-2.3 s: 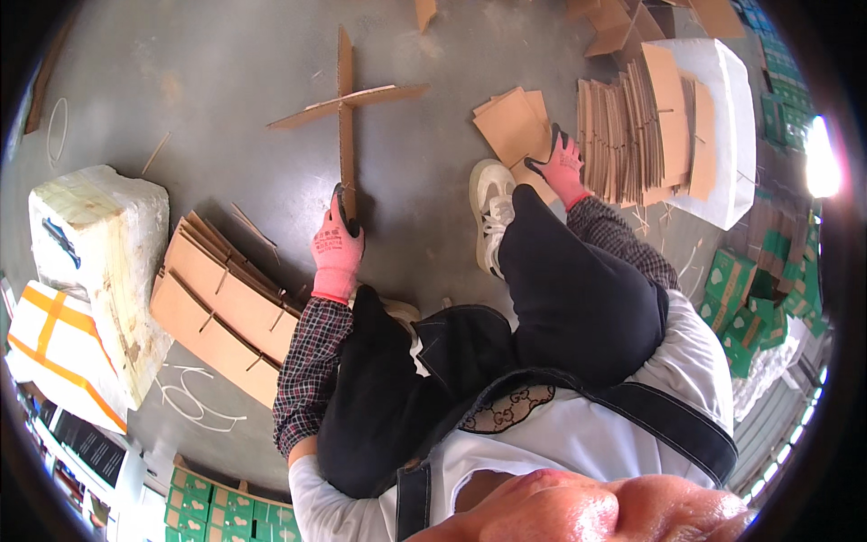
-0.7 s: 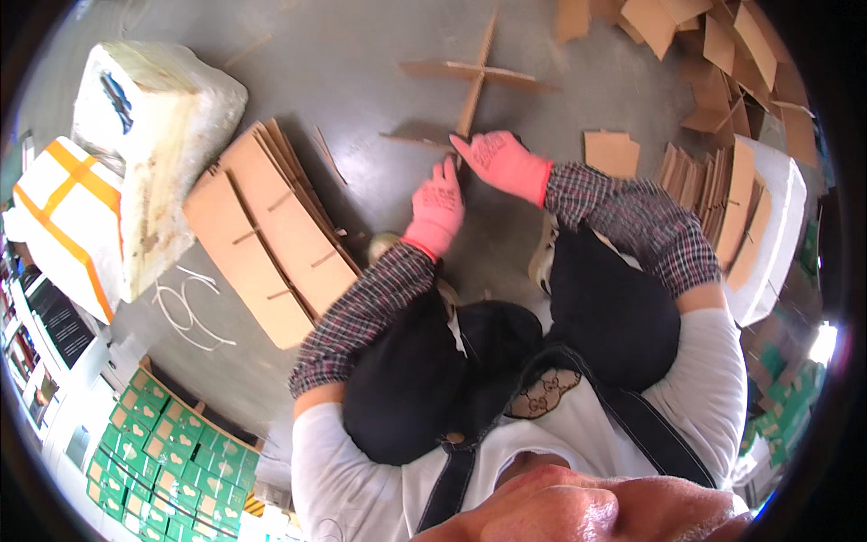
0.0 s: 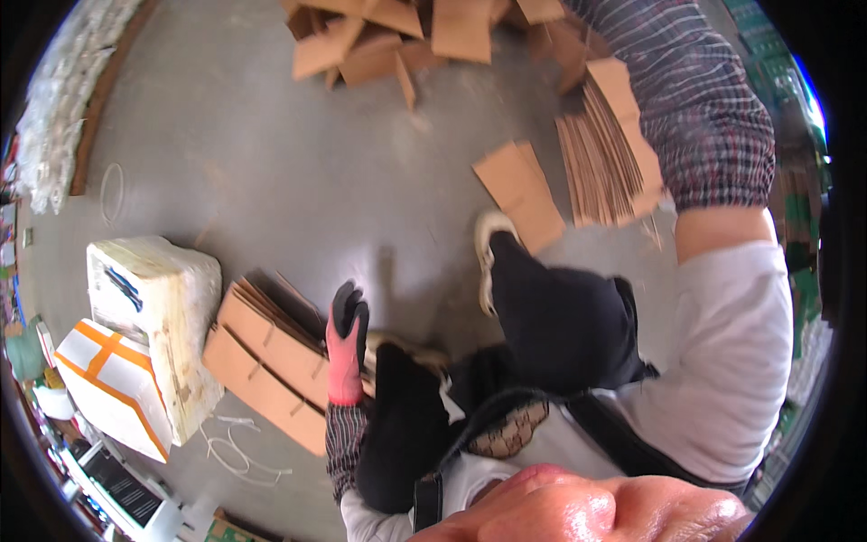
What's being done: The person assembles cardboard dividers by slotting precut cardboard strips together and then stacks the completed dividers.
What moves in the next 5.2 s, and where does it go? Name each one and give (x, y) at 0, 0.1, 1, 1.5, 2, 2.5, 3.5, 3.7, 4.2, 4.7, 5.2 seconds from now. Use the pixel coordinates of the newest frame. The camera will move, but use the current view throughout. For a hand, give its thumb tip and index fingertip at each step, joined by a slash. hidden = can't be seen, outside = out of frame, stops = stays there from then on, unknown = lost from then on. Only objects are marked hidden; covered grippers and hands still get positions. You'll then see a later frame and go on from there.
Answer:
long slotted cardboard strip: (264, 390) (264, 390) (254, 397) (260, 394) (250, 339) (361, 200) (388, 183) (381, 182) (384, 233) (380, 201) (384, 197)
short slotted cardboard strip: (519, 198) (519, 198) (494, 174) (500, 178) (505, 176) (441, 175) (376, 186) (379, 195) (378, 212) (370, 169) (377, 169)
short slotted cardboard strip: hidden hidden (516, 149) (516, 149) (516, 149) (516, 149) (516, 149) (516, 149) (477, 199) (379, 218) (365, 234)
left hand: (358, 313)/(346, 290) (374, 338)/(361, 312) (283, 405)/(253, 411) (291, 392)/(256, 413) (284, 361)/(252, 341) (379, 249)/(353, 226) (388, 226)/(375, 212) (381, 227)/(360, 213) (400, 307)/(366, 295) (407, 254)/(384, 242) (404, 258)/(385, 249)

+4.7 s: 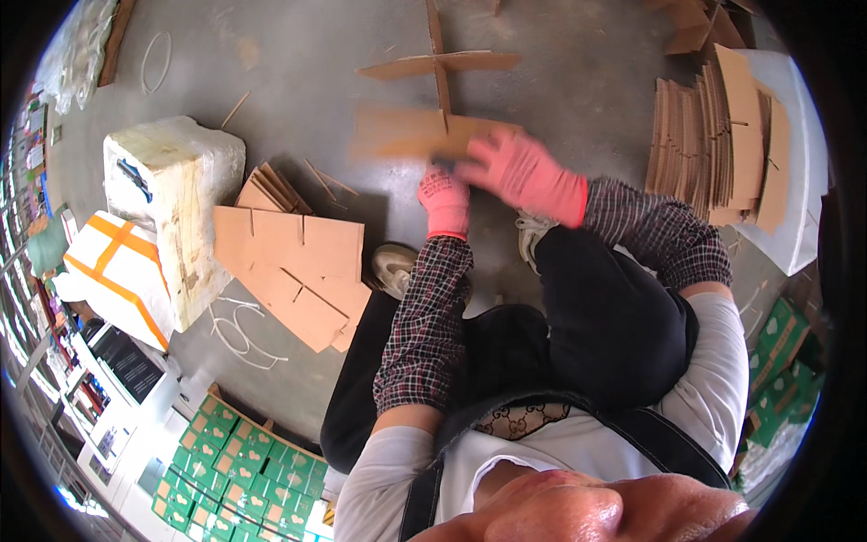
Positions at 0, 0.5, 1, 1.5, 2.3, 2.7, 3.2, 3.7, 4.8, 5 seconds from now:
long slotted cardboard strip: (443, 102) (449, 99) (487, 93) hidden hidden hidden hidden hidden hidden hidden
short slotted cardboard strip: (439, 64) (449, 66) (498, 69) hidden hidden hidden hidden hidden hidden hidden
short slotted cardboard strip: (433, 135) (412, 147) (458, 152) hidden hidden hidden hidden hidden hidden hidden
long slotted cardboard strip: (290, 243) (290, 243) (290, 243) (290, 243) (289, 264) (300, 232) (505, 127) (481, 126) (496, 114) (492, 127)
short slotted cardboard strip: hidden hidden hidden hidden (738, 109) (757, 77) (558, 91) (542, 153) (482, 112) (485, 105)
short slotted cardboard strip: hidden hidden hidden hidden hidden hidden hidden hidden (717, 103) (686, 113)
left hand: (460, 168)/(437, 148) (456, 172)/(437, 156) (468, 174)/(453, 153) (470, 180)/(473, 164) (342, 208)/(304, 211) (318, 228)/(286, 265) (495, 150)/(476, 126) (488, 110)/(445, 93) (491, 152)/(457, 122) (484, 203)/(460, 177)
right hand: (498, 167)/(465, 157) (470, 152)/(439, 145) (505, 148)/(468, 135) unknown

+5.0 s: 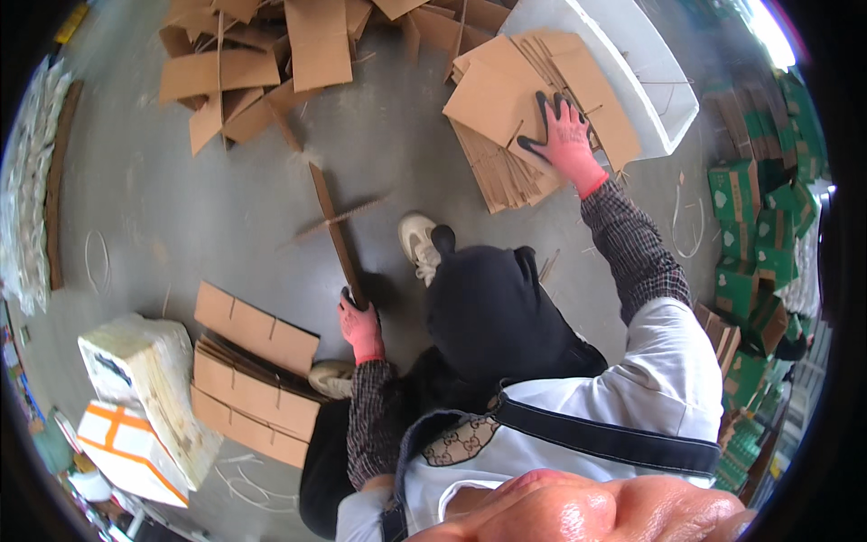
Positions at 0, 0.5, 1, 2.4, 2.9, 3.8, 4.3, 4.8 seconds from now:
long slotted cardboard strip: (337, 237) (338, 198) (319, 207) (197, 193) stops
short slotted cardboard strip: (333, 220) (335, 174) (324, 183) hidden (169, 168) stops
short slotted cardboard strip: (504, 115) (356, 199) (340, 244) (203, 192) stops
long slotted cardboard strip: (256, 328) (256, 328) (256, 328) (273, 276) (278, 269) (334, 241) (337, 219) (334, 224)
short slotted cardboard strip: hidden (503, 70) (503, 70) hidden (347, 208) (316, 224) (327, 244) (322, 249)
left hand: (370, 296)/(342, 284) (365, 257)/(350, 242) (347, 270)/(341, 258) (293, 296)/(260, 320) (290, 268)/(277, 277) (347, 252)/(330, 247) (369, 244)/(355, 240) (370, 260)/(342, 249)
right hand: (528, 139)/(547, 102) (377, 219)/(352, 214) (365, 235)/(335, 231) unknown

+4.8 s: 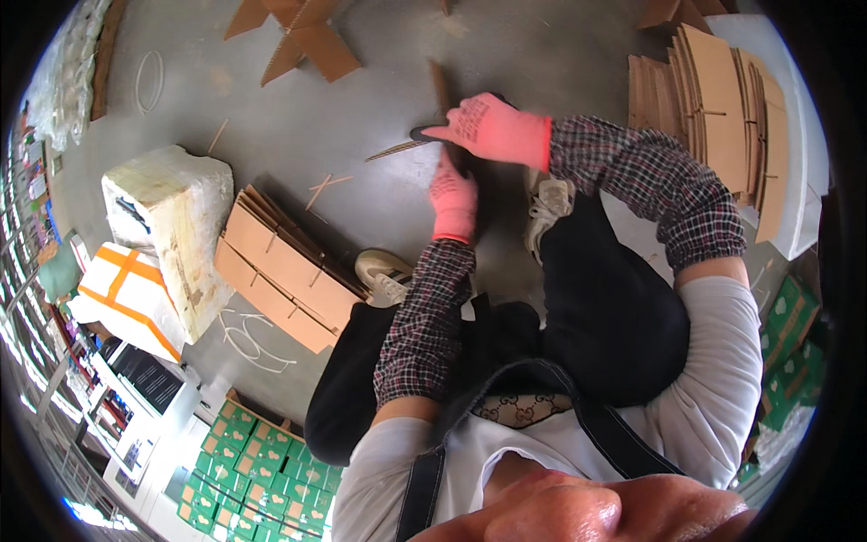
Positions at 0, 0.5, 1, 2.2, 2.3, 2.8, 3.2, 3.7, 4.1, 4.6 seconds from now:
long slotted cardboard strip: (446, 115) (448, 102) (460, 98) (443, 76) (445, 77) (431, 82) (447, 66) hidden (77, 128) (77, 128)
short slotted cardboard strip: (427, 141) (431, 119) (430, 67) (434, 60) (434, 58) (417, 69) (440, 61) hidden hidden hidden
short slotted cardboard strip: (719, 111) (719, 111) (702, 102) (398, 160) (398, 164) (407, 144) (428, 136) (47, 91) hidden hidden
long slotted cardboard strip: hidden hidden hidden hidden hidden hidden hidden (272, 367) (272, 367) (257, 325)
short slotted cardboard strip: hidden hidden hidden hidden hidden hidden hidden (793, 166) (693, 70) (705, 80)
left hand: (470, 168)/(443, 144) (453, 156)/(433, 133) (482, 186)/(423, 164) (473, 155)/(462, 144) (474, 157)/(464, 146) (466, 150)/(457, 142) (491, 146)/(471, 134) (381, 172)/(386, 156) (408, 188)/(414, 185) (296, 298)/(275, 321)
right hand: (468, 132)/(423, 126) (470, 127)/(456, 100) (684, 128)/(714, 99) (471, 137)/(438, 117) (472, 147)/(440, 127) (459, 137)/(428, 115) (496, 126)/(467, 116) unknown

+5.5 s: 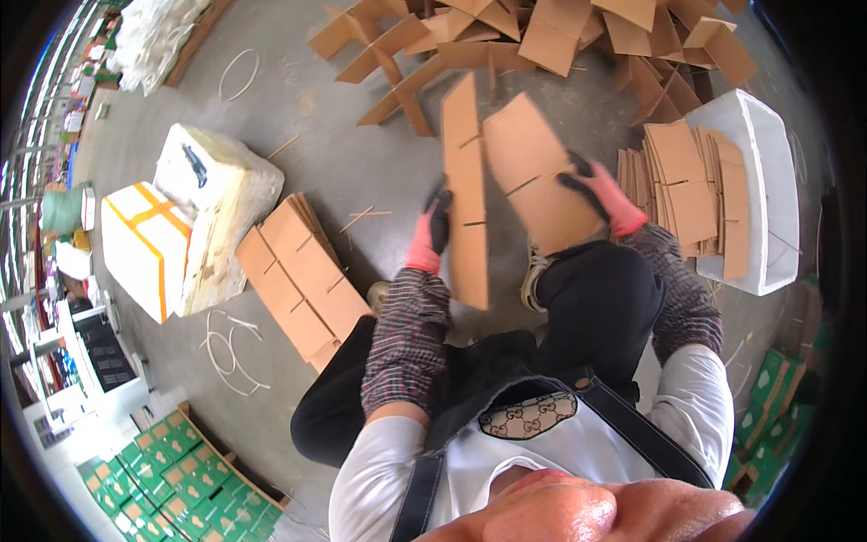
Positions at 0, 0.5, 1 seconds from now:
long slotted cardboard strip: (465, 190) (476, 169) (518, 205)
short slotted cardboard strip: (539, 173) (521, 136) (502, 191)
left hand: (450, 201)/(442, 182) (468, 214)/(456, 198) (517, 225)/(501, 214)
right hand: (566, 175)/(566, 160) (548, 178)/(551, 145) (541, 214)/(521, 196)

